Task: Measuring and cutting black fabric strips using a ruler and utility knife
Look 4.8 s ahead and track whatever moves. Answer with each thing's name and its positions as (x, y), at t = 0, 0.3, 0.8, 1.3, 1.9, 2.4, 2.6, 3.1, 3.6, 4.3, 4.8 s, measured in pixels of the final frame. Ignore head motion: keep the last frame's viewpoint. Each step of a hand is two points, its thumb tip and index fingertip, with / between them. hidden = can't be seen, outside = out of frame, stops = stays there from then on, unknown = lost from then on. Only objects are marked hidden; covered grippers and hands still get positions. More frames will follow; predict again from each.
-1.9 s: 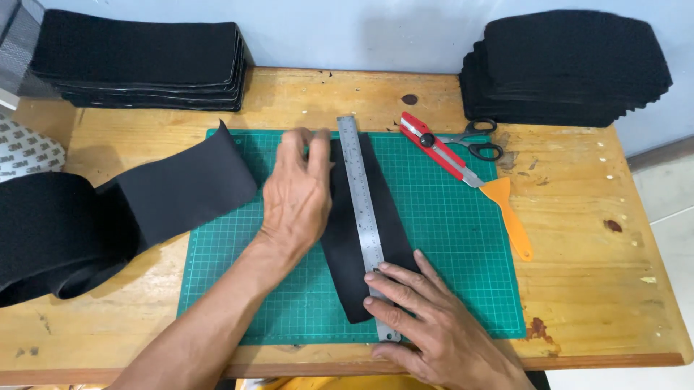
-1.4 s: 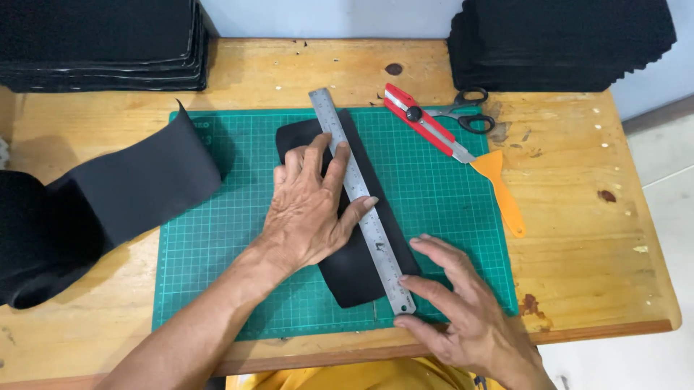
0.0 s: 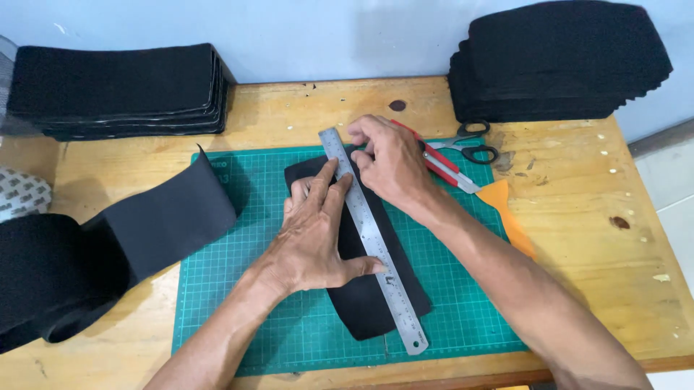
left hand: (384, 271)/(348, 174) (383, 272)/(349, 187) (382, 265)/(341, 212) (381, 261)/(341, 192) (381, 263)/(348, 176) (385, 276)/(351, 190) (388, 278)/(350, 186) (395, 287)/(353, 186) (400, 290)/(355, 183) (383, 270)/(356, 201) (381, 269)/(350, 196)
right hand: (357, 156)/(349, 136) (358, 152)/(350, 136) (362, 153)/(346, 139) (359, 152)/(347, 142) (362, 150)/(354, 149) (361, 152)/(354, 153) (351, 160)/(350, 142) (423, 315)/(423, 314) (410, 303)/(421, 306) (410, 305)/(417, 309) (370, 159)/(368, 151)

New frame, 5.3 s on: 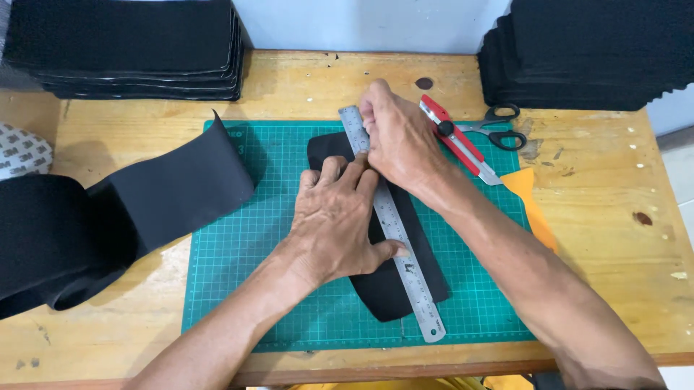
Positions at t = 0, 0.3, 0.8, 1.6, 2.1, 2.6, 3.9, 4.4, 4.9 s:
left hand: (403, 254)/(372, 180) (401, 254)/(374, 182) (407, 260)/(372, 184) (404, 258)/(373, 181) (408, 262)/(374, 183) (407, 263)/(377, 177) (408, 272)/(373, 184) stops
right hand: (384, 123)/(371, 114) (381, 128)/(368, 115) (371, 126)/(368, 120) (410, 232)/(416, 202) (381, 134)/(376, 125) (377, 133)/(365, 129) (437, 185)/(439, 188) (378, 129)/(373, 132) (376, 139)/(368, 132)

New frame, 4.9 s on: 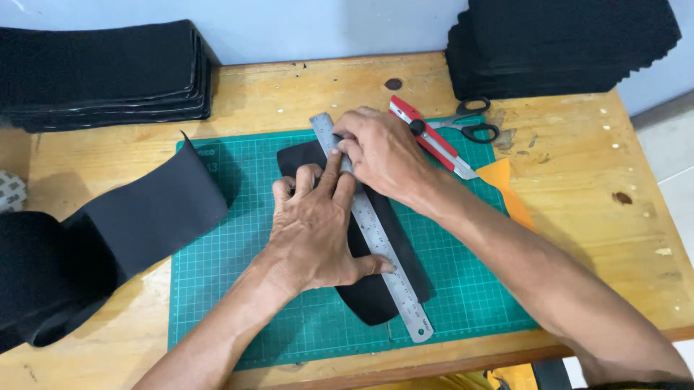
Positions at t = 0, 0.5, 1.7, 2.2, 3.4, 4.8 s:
red utility knife: (430, 139) (430, 139) (430, 139) (430, 139) (430, 139) (538, 198)
right hand: (346, 141)/(337, 135) (422, 282)/(418, 285) (349, 137)/(344, 138) (348, 150)/(339, 129) (407, 269)/(406, 261) (567, 231)/(516, 183)

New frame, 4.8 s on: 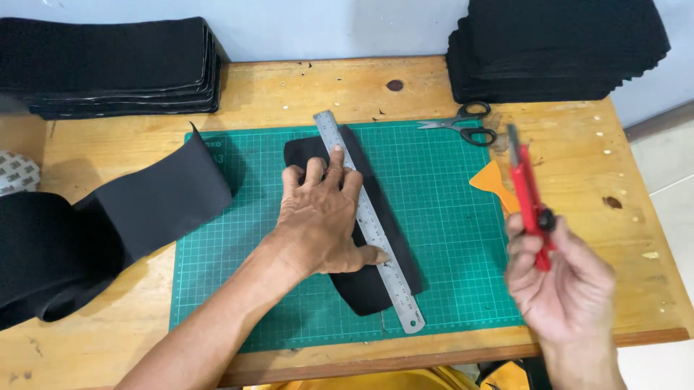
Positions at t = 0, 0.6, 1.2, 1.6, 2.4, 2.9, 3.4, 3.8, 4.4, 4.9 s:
red utility knife: (529, 198) (422, 183) (379, 162) (376, 165) (356, 165) (378, 203) (394, 245) (410, 283) (434, 327) (456, 346)
left hand: (385, 261)/(352, 184) (386, 261)/(352, 182) (387, 262)/(353, 186) (386, 263)/(352, 192) (385, 264)/(355, 160) (384, 261)/(355, 176) (387, 264)/(351, 187) (392, 264)/(351, 176) (392, 268)/(349, 181) (385, 264)/(350, 184)
right hand: (554, 228)/(509, 184) (424, 203)/(431, 141) (377, 168)/(366, 138) (375, 173)/(365, 140) (357, 190)/(352, 143) (374, 223)/(365, 173) (392, 271)/(380, 217) (408, 317)/(398, 258) (435, 371)/(420, 298) (466, 388)/(439, 314)

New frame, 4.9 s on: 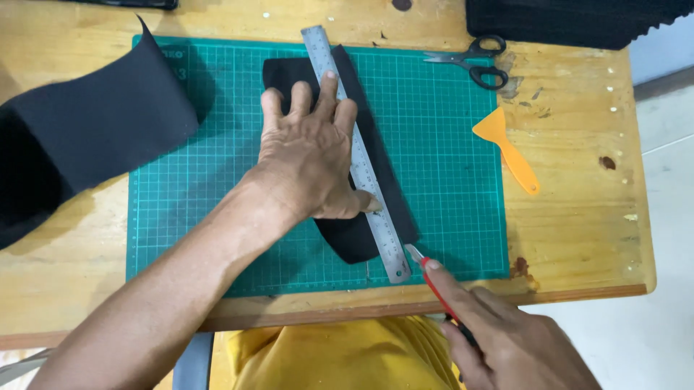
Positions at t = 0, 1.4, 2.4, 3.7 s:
red utility knife: (440, 291) (358, 79) (354, 87) (495, 136)
narrow black fabric offcut strip: (378, 146) (378, 146) (378, 146) (467, 100)
right hand: (448, 331)/(429, 260) (361, 99)/(356, 50) (358, 109)/(354, 54) (488, 169)/(502, 104)

